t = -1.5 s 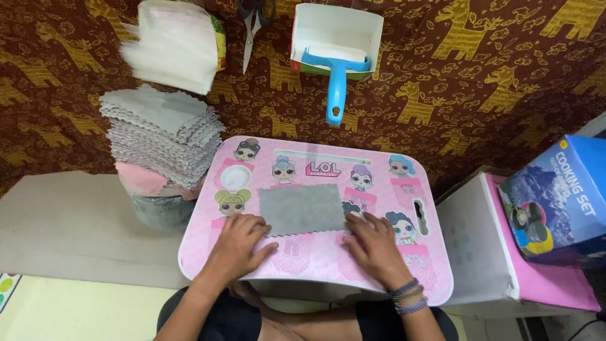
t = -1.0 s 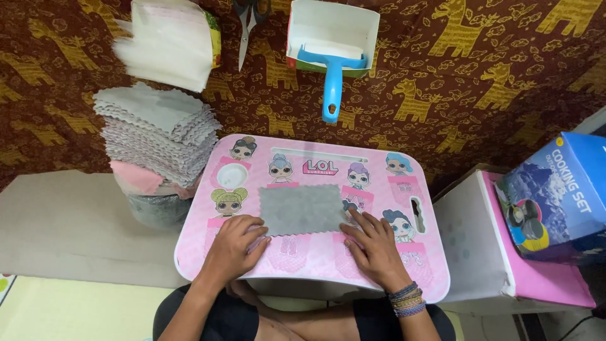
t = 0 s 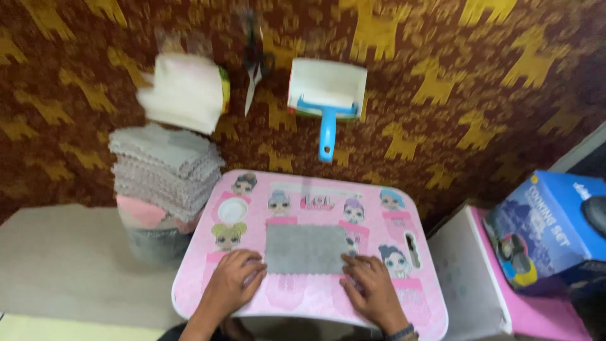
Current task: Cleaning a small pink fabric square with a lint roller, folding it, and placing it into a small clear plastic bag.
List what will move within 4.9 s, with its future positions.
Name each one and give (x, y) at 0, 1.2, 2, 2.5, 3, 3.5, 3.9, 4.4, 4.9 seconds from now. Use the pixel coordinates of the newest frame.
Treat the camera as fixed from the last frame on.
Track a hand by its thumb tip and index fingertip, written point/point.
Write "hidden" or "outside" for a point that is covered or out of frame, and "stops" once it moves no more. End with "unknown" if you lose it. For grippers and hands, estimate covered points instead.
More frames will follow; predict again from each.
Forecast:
grey and pink fabric cloth: (305, 249) (305, 249) (305, 249) (296, 255) stops
blue-handled lint roller: (329, 116) (332, 114) (359, 275) (344, 277) (323, 237) (324, 270) (307, 263) (295, 239) (284, 275)
left hand: (264, 272)/(264, 269) (264, 274)/(264, 269) (264, 278)/(260, 278) (264, 283)/(260, 286) (261, 284)/(257, 288) (257, 275)/(249, 282) (256, 269)/(247, 278) (241, 258)/(236, 268) (238, 254)/(236, 260)
right hand: (342, 280)/(344, 272) (337, 120)/(331, 117) (366, 297)/(371, 277) (347, 293)/(351, 281) (325, 248)/(328, 239) (324, 289)/(327, 274) (308, 279)/(310, 266) (293, 251)/(297, 240) (285, 292)/(288, 276)

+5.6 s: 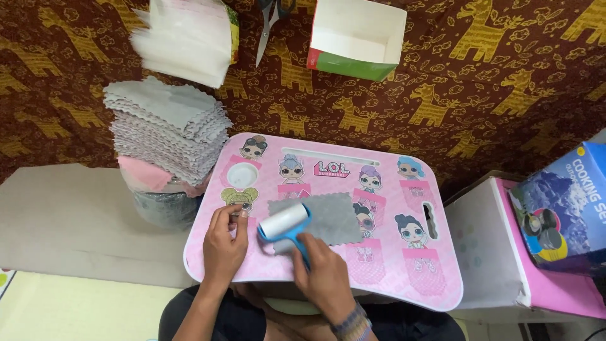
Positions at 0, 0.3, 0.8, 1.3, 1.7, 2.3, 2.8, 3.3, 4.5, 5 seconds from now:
blue-handled lint roller: (291, 233) (310, 265) (325, 234) (311, 211) (338, 258) (335, 219) (330, 213) (367, 252) (370, 244) (337, 238)
left hand: (244, 215)/(243, 210) (258, 224)/(252, 210) (284, 253)/(273, 204) (283, 255)/(272, 207) stops
right hand: (295, 252)/(297, 239) (318, 288)/(319, 269) (330, 251)/(332, 239) (315, 227)/(319, 215) (345, 279)/(347, 263) (340, 235)/(342, 223) (336, 230)/(339, 218) (376, 274)/(378, 261) (375, 265)/(380, 251) (342, 255)/(344, 242)

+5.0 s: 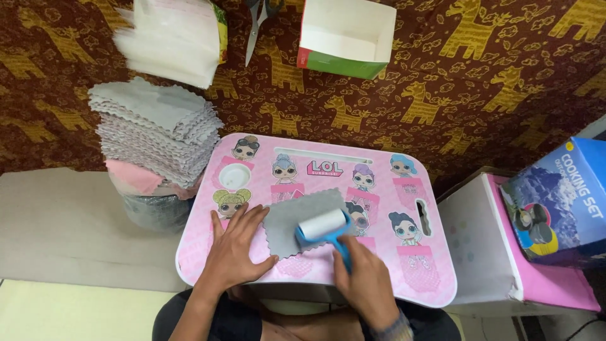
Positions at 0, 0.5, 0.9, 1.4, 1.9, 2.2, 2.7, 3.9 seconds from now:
blue-handled lint roller: (330, 237) (315, 211) (339, 254) (286, 237) (278, 227) (303, 265) (361, 244) (360, 239)
left hand: (279, 258)/(268, 209) (276, 258)/(266, 209) (272, 236)/(259, 205) (252, 224)/(246, 196) (249, 224)/(240, 194) (259, 229)/(249, 198) (282, 254)/(262, 204) (278, 255)/(263, 208)
right hand: (335, 254)/(338, 241) (320, 226)/(323, 217) (346, 275)/(349, 259) (289, 255)/(294, 241) (282, 243)/(286, 234) (311, 287)/(313, 268) (368, 263)/(370, 249) (372, 261)/(369, 247)

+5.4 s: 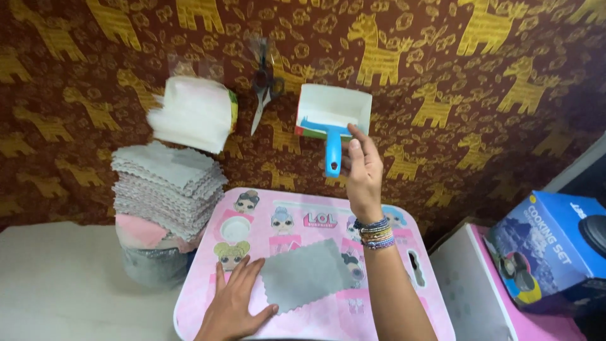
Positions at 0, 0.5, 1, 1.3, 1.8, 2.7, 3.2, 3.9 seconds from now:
grey and pink fabric cloth: (306, 275) (306, 275) (333, 301) (337, 303) (336, 288) stops
left hand: (277, 307)/(262, 260) (278, 306)/(264, 261) outside/(296, 296) outside/(314, 324) (311, 287)/(308, 284) (317, 288)/(318, 280) stops
right hand: (354, 143)/(349, 125) (335, 255)/(323, 241) (363, 328)/(360, 311) outside/(349, 303) (358, 296)/(360, 302) (361, 292)/(363, 284) (360, 293)/(363, 286) (360, 293)/(360, 280)

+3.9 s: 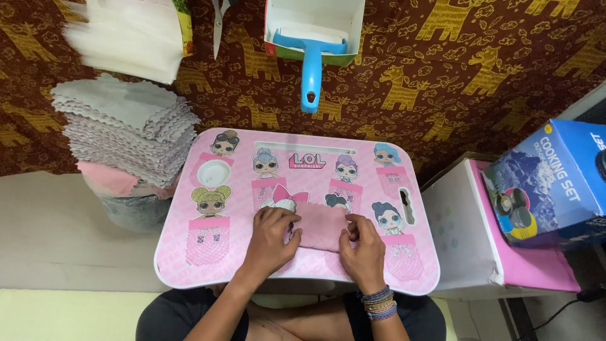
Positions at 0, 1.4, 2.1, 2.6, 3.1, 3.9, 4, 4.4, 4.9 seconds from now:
grey and pink fabric cloth: (321, 227) (315, 217) (311, 219) (312, 221) (312, 221) (314, 231) (315, 229) (312, 226) (313, 233)
blue-handled lint roller: (312, 53) (312, 53) (312, 53) (312, 53) (311, 49) (340, 221) (337, 231) (353, 255) (332, 215)
left hand: (299, 231)/(299, 220) (303, 261)/(299, 239) (303, 257)/(295, 238) (301, 254)/(291, 241) (302, 255)/(290, 244) (308, 279)/(301, 265) (307, 279)/(302, 266) (306, 278)/(303, 264) (303, 279)/(299, 268)
right hand: (346, 232)/(347, 219) (323, 204)/(326, 183) (317, 232)/(325, 197) (327, 194)/(337, 168) (306, 72)/(297, 75) (352, 251)/(351, 233) (348, 260)/(349, 242) (370, 285)/(366, 267) (339, 239)/(342, 223)

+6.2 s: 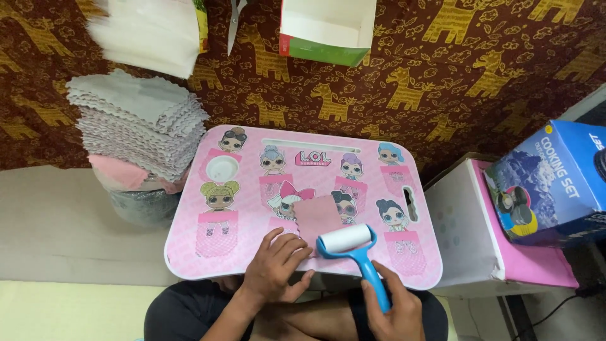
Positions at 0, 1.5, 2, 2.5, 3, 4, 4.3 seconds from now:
grey and pink fabric cloth: (317, 223) (317, 222) (318, 224) (318, 230) (308, 232) (316, 225) (317, 231)
blue-handled lint roller: (355, 253) (336, 252) (357, 250) (340, 206) (319, 216) (352, 248) (337, 214)
left hand: (313, 271)/(310, 250) (305, 269)/(299, 258) (318, 272)/(309, 257) (315, 271)/(307, 258) (307, 263)/(299, 255) (314, 264)/(305, 252) (313, 264)/(304, 256)
right hand: (366, 285)/(373, 265) (344, 286)/(350, 264) (368, 280)/(372, 261) (346, 228)/(349, 212) (323, 241)/(329, 222) (363, 278)/(368, 257) (343, 238)/(346, 222)

